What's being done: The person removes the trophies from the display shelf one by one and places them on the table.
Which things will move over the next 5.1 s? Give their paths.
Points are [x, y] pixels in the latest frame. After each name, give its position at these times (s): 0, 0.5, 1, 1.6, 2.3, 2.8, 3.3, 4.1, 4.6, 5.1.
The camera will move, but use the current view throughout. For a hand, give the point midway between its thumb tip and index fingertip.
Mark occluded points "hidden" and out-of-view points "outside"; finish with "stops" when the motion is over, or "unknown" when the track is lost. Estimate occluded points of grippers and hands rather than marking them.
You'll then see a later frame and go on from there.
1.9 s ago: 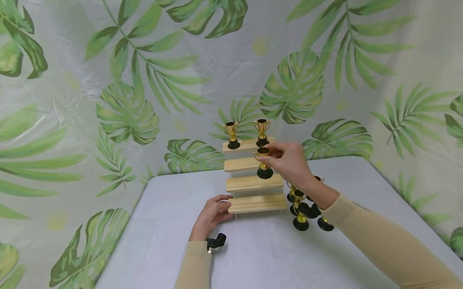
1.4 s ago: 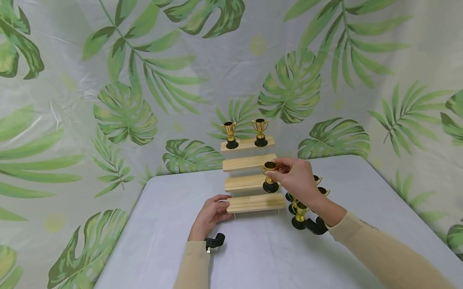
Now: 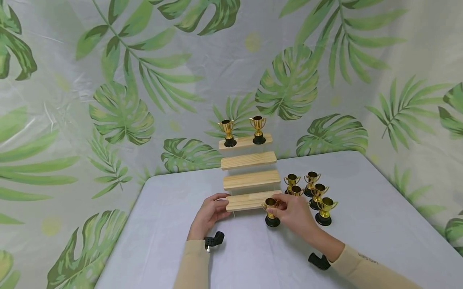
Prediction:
right hand: [271, 204] [270, 208] [271, 210] [270, 211] [273, 206] [278, 195] [276, 173] [275, 142] [271, 130] [266, 122]

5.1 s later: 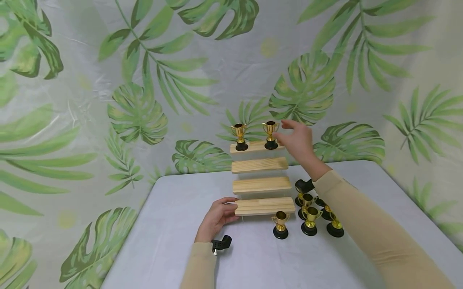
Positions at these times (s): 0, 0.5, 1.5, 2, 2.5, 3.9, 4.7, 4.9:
small gold trophy with black base: [271, 135] [271, 135] [272, 135] [273, 134] [276, 133] [286, 159] [300, 179] [302, 186]
right hand: [279, 126] [275, 124] [273, 125] [274, 124] [277, 124] [285, 149] [300, 170] [301, 177]

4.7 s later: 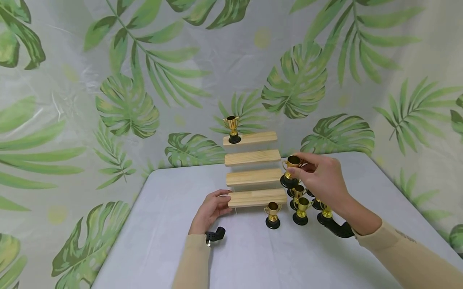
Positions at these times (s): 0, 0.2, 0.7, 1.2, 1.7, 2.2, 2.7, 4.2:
small gold trophy with black base: [292, 172] [294, 178] [294, 191] [293, 202] [291, 214] [289, 221] stops
right hand: [291, 162] [293, 170] [295, 184] [293, 195] [292, 206] [290, 212] stops

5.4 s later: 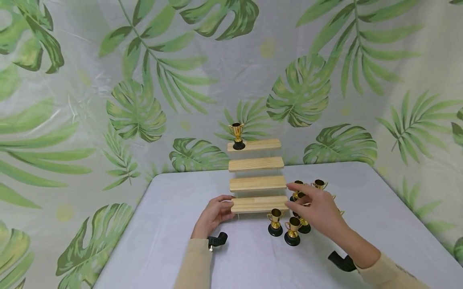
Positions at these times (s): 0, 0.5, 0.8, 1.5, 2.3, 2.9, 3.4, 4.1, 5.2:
small gold trophy with black base: [237, 136] [237, 136] [237, 136] [237, 136] [237, 136] [237, 136] [238, 136] [240, 135] [252, 141]
right hand: [288, 194] [281, 177] [278, 168] [269, 148] [252, 128] [243, 124] [237, 126] [237, 125] [248, 131]

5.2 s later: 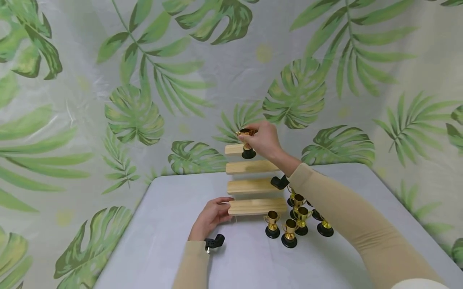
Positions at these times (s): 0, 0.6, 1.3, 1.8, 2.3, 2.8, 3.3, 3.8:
small gold trophy with black base: [247, 144] [257, 149] [277, 159] [294, 172] [311, 192] [317, 213] [315, 227] [313, 235]
right hand: [244, 134] [252, 139] [273, 148] [293, 161] [308, 183] [315, 205] [314, 219] [311, 227]

